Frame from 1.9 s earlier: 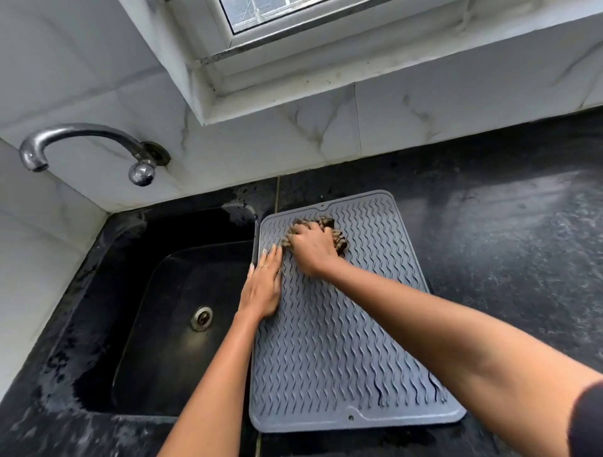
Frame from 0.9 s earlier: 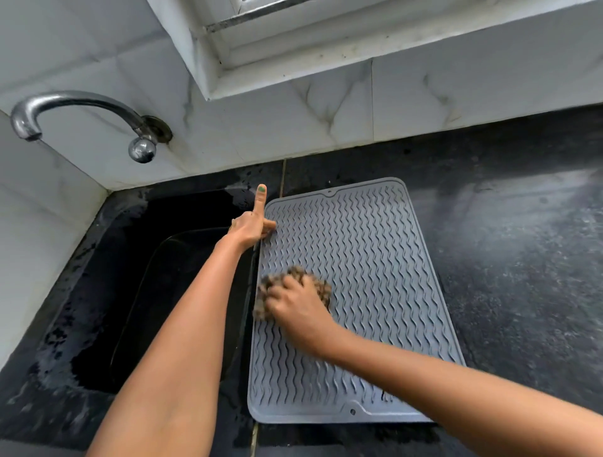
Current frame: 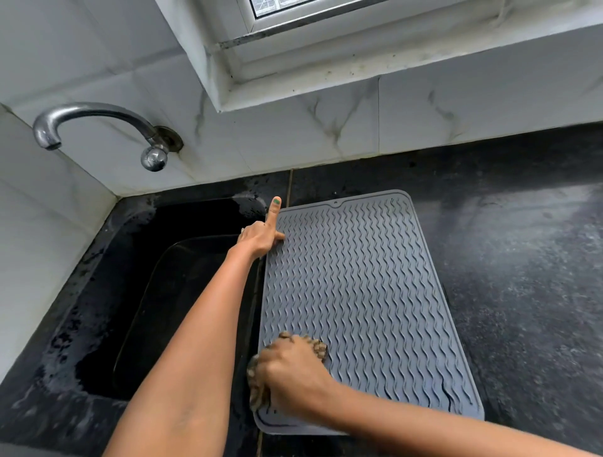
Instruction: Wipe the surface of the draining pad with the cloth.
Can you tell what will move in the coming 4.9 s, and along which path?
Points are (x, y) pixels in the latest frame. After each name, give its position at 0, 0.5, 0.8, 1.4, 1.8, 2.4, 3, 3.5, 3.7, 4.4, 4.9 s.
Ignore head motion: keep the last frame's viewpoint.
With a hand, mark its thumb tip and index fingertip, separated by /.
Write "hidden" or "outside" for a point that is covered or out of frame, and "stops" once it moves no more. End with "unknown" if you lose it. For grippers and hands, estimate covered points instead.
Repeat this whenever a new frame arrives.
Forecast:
brown checkered cloth: (285, 364) (290, 322) (270, 308) (298, 384) (302, 328) (322, 318) (346, 364) (376, 438) (369, 364) (346, 314) (352, 303)
left hand: (277, 195)/(287, 239) (277, 202)/(285, 236) (283, 213)/(288, 239) (294, 240)/(299, 273) (287, 257)/(285, 272) (294, 289)/(292, 288) (304, 325)/(289, 304) (305, 320)/(297, 308) (309, 296)/(333, 306) (323, 266)/(335, 272) (352, 270)/(354, 268)
right hand: (265, 374)/(265, 388) (266, 342)/(263, 332) (273, 308)/(266, 312) (292, 394)/(272, 404) (287, 358)/(270, 337) (309, 347)/(284, 314) (347, 408)/(314, 380) (385, 421)/(344, 414) (378, 355)/(353, 332) (351, 333)/(358, 306) (339, 256)/(337, 244)

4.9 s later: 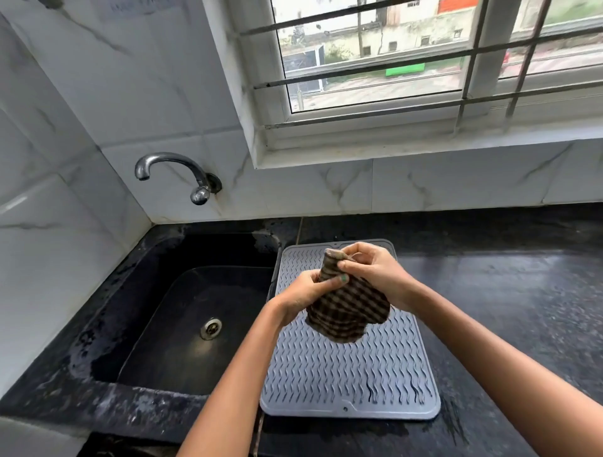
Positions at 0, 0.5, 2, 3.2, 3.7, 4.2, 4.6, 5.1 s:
brown checkered cloth: (345, 302) (350, 287) (397, 234) (439, 299) (443, 345) (458, 382) (462, 408) (430, 420)
left hand: (346, 277)/(347, 281) (313, 251)/(323, 256) (298, 262)/(285, 248) (384, 304)/(374, 281) (383, 334)/(373, 306) (383, 347)/(375, 317) (400, 365)/(379, 324) (390, 345)/(381, 332)
right hand: (338, 267)/(338, 259) (349, 272)/(351, 256) (375, 238)/(370, 239) (410, 288)/(407, 293) (421, 347)/(418, 346) (432, 383)/(424, 375) (434, 405)/(427, 400) (395, 417)/(388, 415)

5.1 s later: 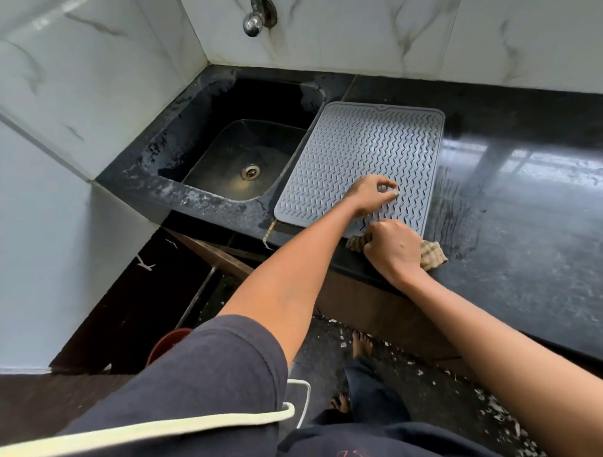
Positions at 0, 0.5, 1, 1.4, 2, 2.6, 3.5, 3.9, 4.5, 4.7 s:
brown checkered cloth: (405, 250) (306, 202) (326, 213) (390, 231) (298, 170) (317, 156) (349, 106) (335, 114) (373, 101) (374, 91)
left hand: (396, 194)/(393, 186) (268, 200)/(274, 199) (278, 201)/(270, 195) (275, 199)/(271, 194) (279, 212)/(273, 206) (278, 214)/(273, 212) (331, 178)/(331, 154) (331, 183)/(331, 159) (332, 184)/(330, 160) (333, 178)/(332, 154)
right hand: (377, 240)/(372, 240) (289, 203)/(278, 202) (316, 219)/(309, 218) (387, 237)/(374, 239) (316, 173)/(302, 166) (313, 163)/(294, 162) (338, 106)/(324, 102) (341, 114)/(328, 113) (359, 95)/(364, 97) (351, 73)/(363, 82)

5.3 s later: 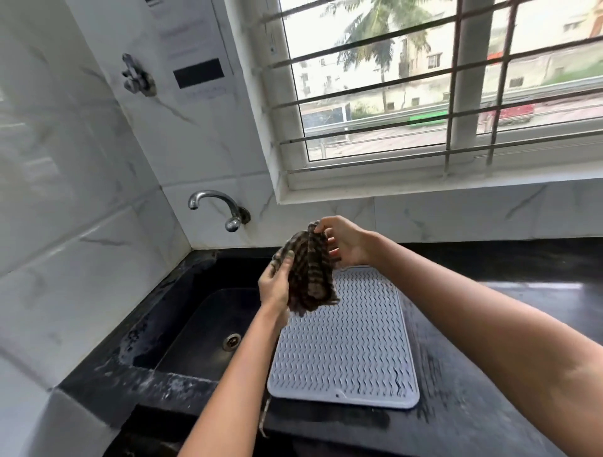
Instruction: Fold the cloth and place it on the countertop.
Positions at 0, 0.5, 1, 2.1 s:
brown checkered cloth: (309, 269) (323, 289) outside (452, 430)
left hand: (294, 255)/(293, 254) (310, 261)/(312, 257) (401, 409)/(393, 414) outside/(435, 420)
right hand: (313, 234)/(316, 243) (338, 270)/(339, 265) (452, 428)/(444, 429) outside/(455, 420)

